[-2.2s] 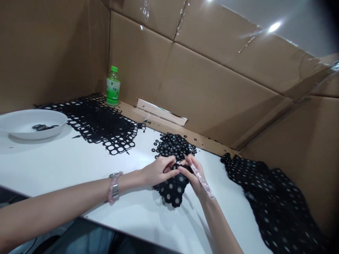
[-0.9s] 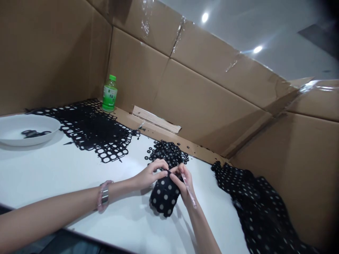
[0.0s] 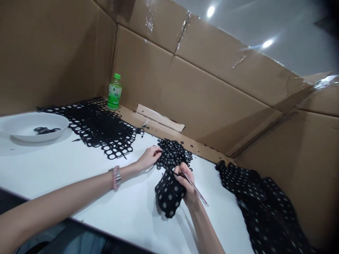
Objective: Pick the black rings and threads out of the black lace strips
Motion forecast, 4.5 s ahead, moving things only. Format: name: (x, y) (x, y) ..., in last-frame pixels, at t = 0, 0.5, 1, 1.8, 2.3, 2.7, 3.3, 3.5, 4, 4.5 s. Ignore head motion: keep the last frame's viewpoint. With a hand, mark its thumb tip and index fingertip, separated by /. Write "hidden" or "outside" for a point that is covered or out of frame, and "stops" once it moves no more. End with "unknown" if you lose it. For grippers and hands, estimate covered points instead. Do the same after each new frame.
black perforated lace strip: (170, 193) (171, 190) (169, 190) (172, 200) (173, 198) (172, 196) (174, 193) (173, 190) (176, 182) (176, 190)
pink patterned craft knife: (194, 187) (200, 184) (197, 182) (199, 180) (200, 180) (199, 182) (195, 183) (196, 181) (200, 179) (218, 187)
left hand: (161, 154)/(162, 154) (170, 170)/(166, 174) (170, 168)/(168, 168) (160, 157)/(161, 157) (169, 178)/(165, 182) (173, 173)/(169, 177) (174, 172)/(174, 173) (170, 162)/(169, 167) (176, 151)/(175, 155) (180, 145)/(180, 149)
right hand: (180, 176)/(186, 175) (188, 165)/(185, 171) (174, 174)/(185, 173) (177, 172)/(187, 173) (182, 167)/(190, 172) (174, 180)/(186, 175) (176, 172)/(186, 171) (178, 171)/(187, 170) (184, 168)/(193, 168) (196, 170)/(207, 172)

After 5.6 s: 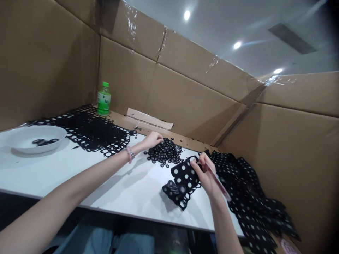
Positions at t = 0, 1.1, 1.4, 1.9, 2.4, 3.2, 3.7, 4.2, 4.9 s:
black perforated lace strip: (183, 181) (158, 185) (159, 186) (158, 185) stops
pink patterned craft knife: (216, 180) (161, 155) (159, 162) (156, 163) (150, 166) (165, 166) (162, 165) (170, 166) (166, 167)
left hand: (161, 140)/(161, 142) (134, 168)/(126, 172) (136, 168)/(128, 173) (132, 168)/(126, 172) (131, 169)/(127, 173) (141, 170)/(131, 171) (140, 169)/(132, 171) (140, 167)/(133, 170) (143, 169)/(136, 173)
right hand: (192, 160)/(203, 166) (160, 146)/(153, 150) (146, 157)/(149, 163) (140, 165)/(144, 167) (138, 167)/(141, 169) (149, 163)/(153, 167) (145, 166)/(150, 169) (154, 162)/(159, 167) (150, 167)/(154, 169)

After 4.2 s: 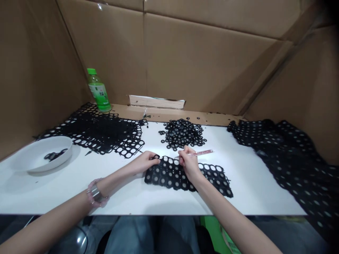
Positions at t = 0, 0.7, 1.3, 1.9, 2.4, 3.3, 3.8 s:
left hand: (162, 161)/(155, 165) (167, 162)/(159, 167) (165, 162)/(165, 166) (172, 166)/(164, 164) (172, 165)/(164, 164) (176, 165)/(171, 165) (176, 165)/(169, 166)
right hand: (177, 152)/(185, 155) (173, 158)/(180, 160) (175, 155)/(182, 159) (179, 157)/(185, 160) (176, 161)/(181, 164) (184, 160)/(190, 162) (181, 161)/(186, 164)

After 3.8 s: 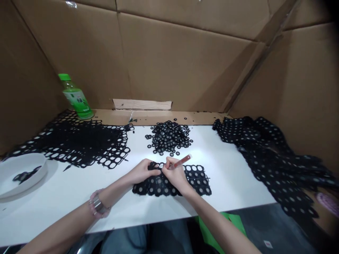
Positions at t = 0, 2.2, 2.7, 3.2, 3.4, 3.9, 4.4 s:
pink patterned craft knife: (180, 162) (193, 165) (209, 164) (211, 164) (211, 164) (204, 163) (198, 166)
left hand: (161, 172)/(154, 174) (173, 170)/(171, 169) (178, 168)/(169, 172) (179, 172)/(174, 173) (182, 174)/(174, 175) (180, 174)/(170, 177) (182, 173)/(177, 179)
right hand: (166, 168)/(170, 170) (178, 167)/(183, 170) (191, 157)/(199, 165) (191, 158)/(198, 165) (191, 158)/(198, 165) (186, 167)/(192, 170) (185, 168)/(191, 171)

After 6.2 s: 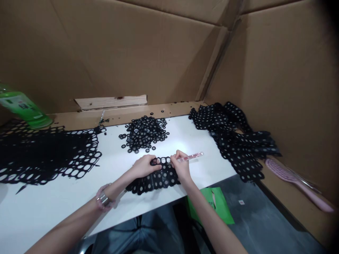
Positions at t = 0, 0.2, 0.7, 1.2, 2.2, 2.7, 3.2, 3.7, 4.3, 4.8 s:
black perforated lace strip: (155, 176) (156, 177) (156, 177) (156, 177) (156, 178) (155, 178) (155, 177) (157, 171) (190, 187) (154, 177)
pink patterned craft knife: (190, 157) (189, 158) (188, 157) (185, 159) (188, 159) (185, 159) (185, 160) (192, 165) (219, 115) (162, 132)
left hand: (164, 166)/(157, 167) (165, 167)/(157, 167) (165, 166)/(158, 168) (165, 166)/(158, 169) (166, 165)/(161, 170) (166, 165)/(163, 169) (165, 163)/(164, 168) (159, 152)/(158, 155) (161, 164)/(162, 168) (137, 177)/(142, 175)
right hand: (171, 157)/(178, 161) (171, 160)/(176, 163) (171, 161)/(176, 164) (170, 162)/(174, 165) (171, 160)/(176, 164) (171, 161)/(176, 165) (169, 160)/(175, 165) (177, 157)/(184, 166) (179, 144)/(198, 143) (141, 152)/(156, 147)

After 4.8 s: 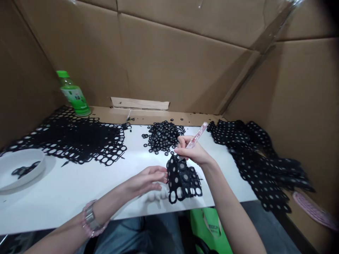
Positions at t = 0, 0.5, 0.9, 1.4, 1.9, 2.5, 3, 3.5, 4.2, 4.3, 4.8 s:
black perforated lace strip: (183, 179) (165, 178) (162, 181) (160, 180) (160, 180) (151, 176) (162, 180) (169, 179) (163, 171) (159, 167) (152, 184)
pink patterned craft knife: (195, 139) (173, 153) (157, 162) (153, 165) (154, 166) (174, 160) (188, 169) (202, 179) (205, 168) (208, 165) (201, 167)
left hand: (166, 176)/(167, 175) (141, 174)/(134, 178) (129, 174)/(120, 177) (129, 174)/(121, 177) (131, 171)/(126, 176) (145, 155)/(146, 162) (158, 159)/(160, 158) (149, 128)/(151, 130) (165, 161)/(166, 159) (162, 156)/(163, 158) (153, 164)/(153, 162)
right hand: (174, 154)/(186, 152) (152, 149)/(159, 155) (137, 165)/(144, 169) (135, 167)/(142, 171) (133, 165)/(140, 172) (160, 155)/(166, 156) (163, 159)/(176, 162) (175, 162)/(187, 167) (189, 147)/(194, 153) (187, 150)/(195, 153) (171, 174)/(187, 167)

